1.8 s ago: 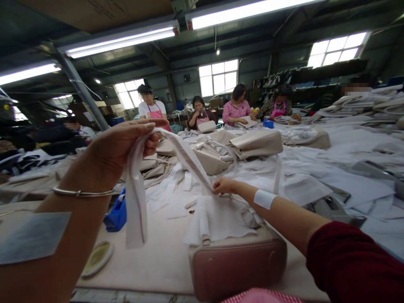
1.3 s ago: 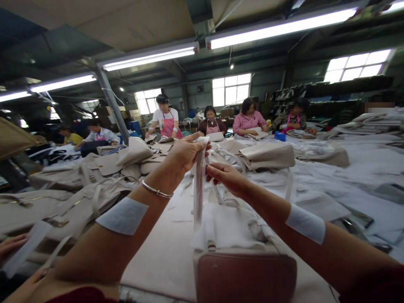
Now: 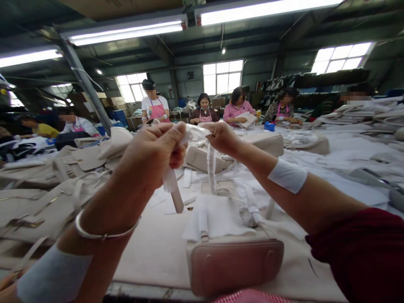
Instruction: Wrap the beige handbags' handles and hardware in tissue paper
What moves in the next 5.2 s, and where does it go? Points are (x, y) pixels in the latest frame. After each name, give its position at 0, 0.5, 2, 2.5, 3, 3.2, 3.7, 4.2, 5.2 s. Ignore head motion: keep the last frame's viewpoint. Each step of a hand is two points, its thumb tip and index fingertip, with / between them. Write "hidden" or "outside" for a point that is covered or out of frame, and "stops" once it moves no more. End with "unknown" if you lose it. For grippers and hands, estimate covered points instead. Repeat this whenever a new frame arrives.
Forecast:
white tissue paper strip around strap: (194, 132) (154, 103) (120, 105) (122, 92) (145, 99) (180, 141) (203, 177) (202, 183) (206, 187)
left hand: (193, 128)/(187, 146) (117, 71)/(129, 87) unknown
right hand: (201, 136)/(196, 138) (209, 186)/(211, 185) (209, 196)/(209, 193) (219, 198)/(216, 198) (213, 194)/(218, 194) (214, 178)/(217, 187) (209, 187)/(212, 190) (209, 194)/(207, 197) (211, 208)/(211, 211)

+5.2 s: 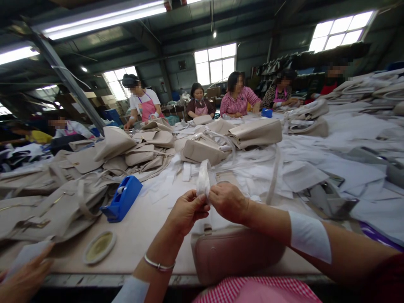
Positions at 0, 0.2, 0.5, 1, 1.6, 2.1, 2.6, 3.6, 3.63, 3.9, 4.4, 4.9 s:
white tissue paper strip around strap: (204, 178) (205, 178) (206, 178) (202, 178) (209, 179) (203, 182) (204, 187) (208, 189) (208, 189) (207, 190) (205, 189) (209, 194)
left hand: (207, 196)/(203, 197) (207, 195)/(201, 195) (206, 196)/(205, 195) (202, 197)/(206, 201) (213, 209)/(215, 213) (211, 200)/(211, 204) (212, 210)/(211, 213) (209, 199)/(210, 209) (210, 198)/(210, 208) (210, 201)/(210, 207) (208, 189)/(205, 198) (211, 201)/(207, 209)
right hand: (210, 198)/(211, 202) (210, 197)/(212, 201) (211, 192)/(220, 203) (207, 205)/(211, 210) (208, 201)/(214, 204) (213, 207)/(215, 214) (205, 206)/(213, 210) (210, 207)/(211, 211) (211, 206)/(212, 210) (209, 197)/(216, 205) (208, 202)/(211, 206) (208, 192)/(213, 196)

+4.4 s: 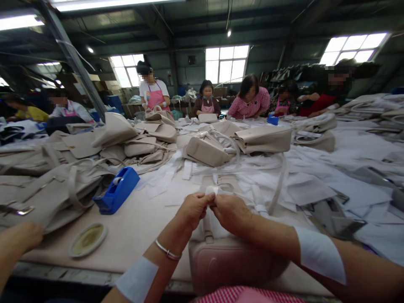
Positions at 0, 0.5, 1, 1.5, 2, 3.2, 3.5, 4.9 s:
white tissue paper strip around strap: (211, 193) (214, 197) (212, 196) (205, 206) (221, 199) (219, 205) (210, 212) hidden
left hand: (215, 193)/(209, 202) (216, 206)/(211, 213) (216, 199)/(208, 208) (208, 214)/(203, 212) (216, 215)/(217, 216) (217, 218)/(220, 217) (219, 215)/(220, 221) unknown
right hand: (213, 207)/(215, 211) (212, 196)/(217, 200) (215, 198)/(220, 206) (214, 198)/(222, 200) (216, 199)/(223, 200) (222, 208)/(223, 211) (224, 216)/(208, 209) (280, 192)/(279, 184)

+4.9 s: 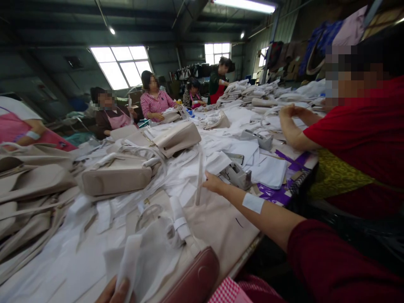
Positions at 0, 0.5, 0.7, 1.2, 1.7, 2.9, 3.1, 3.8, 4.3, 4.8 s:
beige handbag: hidden hidden (171, 281) (172, 283) (170, 284) (170, 282) (169, 283) (170, 294) (170, 302) outside
white tissue paper strip around strap: hidden hidden (129, 269) (131, 269) (130, 271) (130, 271) (127, 276) (114, 280) (104, 283) (101, 288)
piece of clear tape: hidden hidden hidden (227, 215) (213, 185) (215, 186) (214, 196) (177, 223) (142, 248) (133, 254)
right hand: (204, 185)/(201, 176) (226, 187)/(222, 187) (222, 185)/(221, 186) (227, 216)/(228, 217) (210, 190)/(213, 188) (216, 199)/(216, 197) (205, 199)/(206, 196) unknown

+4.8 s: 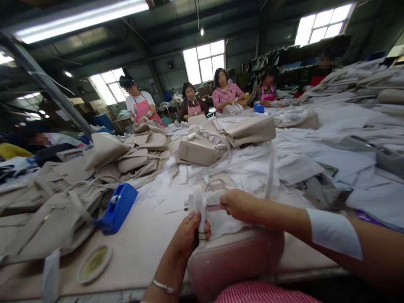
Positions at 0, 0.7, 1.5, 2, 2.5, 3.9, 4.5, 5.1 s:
beige handbag: (235, 246) (225, 230) (236, 259) (233, 260) (231, 259) (232, 253) stops
white tissue paper strip around strap: (199, 206) (205, 206) (211, 207) (211, 215) (211, 211) (213, 214) (210, 208) (208, 215)
piece of clear tape: (214, 199) (210, 206) (205, 213) (206, 219) hidden hidden hidden hidden
left hand: (201, 212)/(207, 217) (206, 217)/(212, 219) (215, 222)/(216, 225) (214, 222)/(213, 225) (213, 223)/(203, 215) (206, 212)/(211, 225) (210, 218)/(213, 222) (213, 221)/(214, 226)
right hand: (227, 210)/(227, 215) (213, 217)/(209, 222) (206, 214)/(206, 212) (205, 212)/(205, 210) (203, 212)/(201, 209) (204, 208)/(210, 211) (204, 206)/(213, 212) (217, 224)/(219, 227)

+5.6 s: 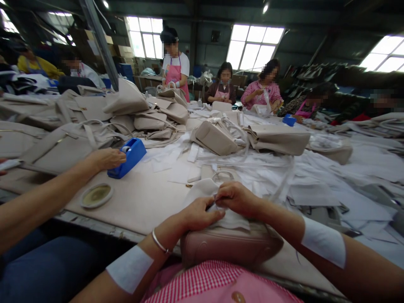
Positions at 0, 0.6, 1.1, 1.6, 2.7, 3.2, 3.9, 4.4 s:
beige handbag: (230, 236) (231, 235) (230, 236) (230, 236) (234, 221) (232, 224) (230, 229) (226, 236)
white tissue paper strip around strap: (215, 205) (218, 204) (218, 207) (217, 206) (226, 195) (225, 195) (225, 196) (220, 192)
piece of clear tape: hidden hidden hidden hidden hidden (350, 231) (329, 227) (216, 195)
left hand: (222, 212)/(222, 213) (224, 211)/(220, 217) (224, 213)/(222, 215) (223, 215)/(221, 219) (226, 203)/(218, 209) unknown
right hand: (219, 202)/(216, 208) (221, 202)/(223, 205) (222, 204)/(224, 208) (221, 209)/(222, 210) (372, 195)/(369, 191) (359, 217)/(357, 219) (327, 225)/(333, 236) (219, 197)/(221, 202)

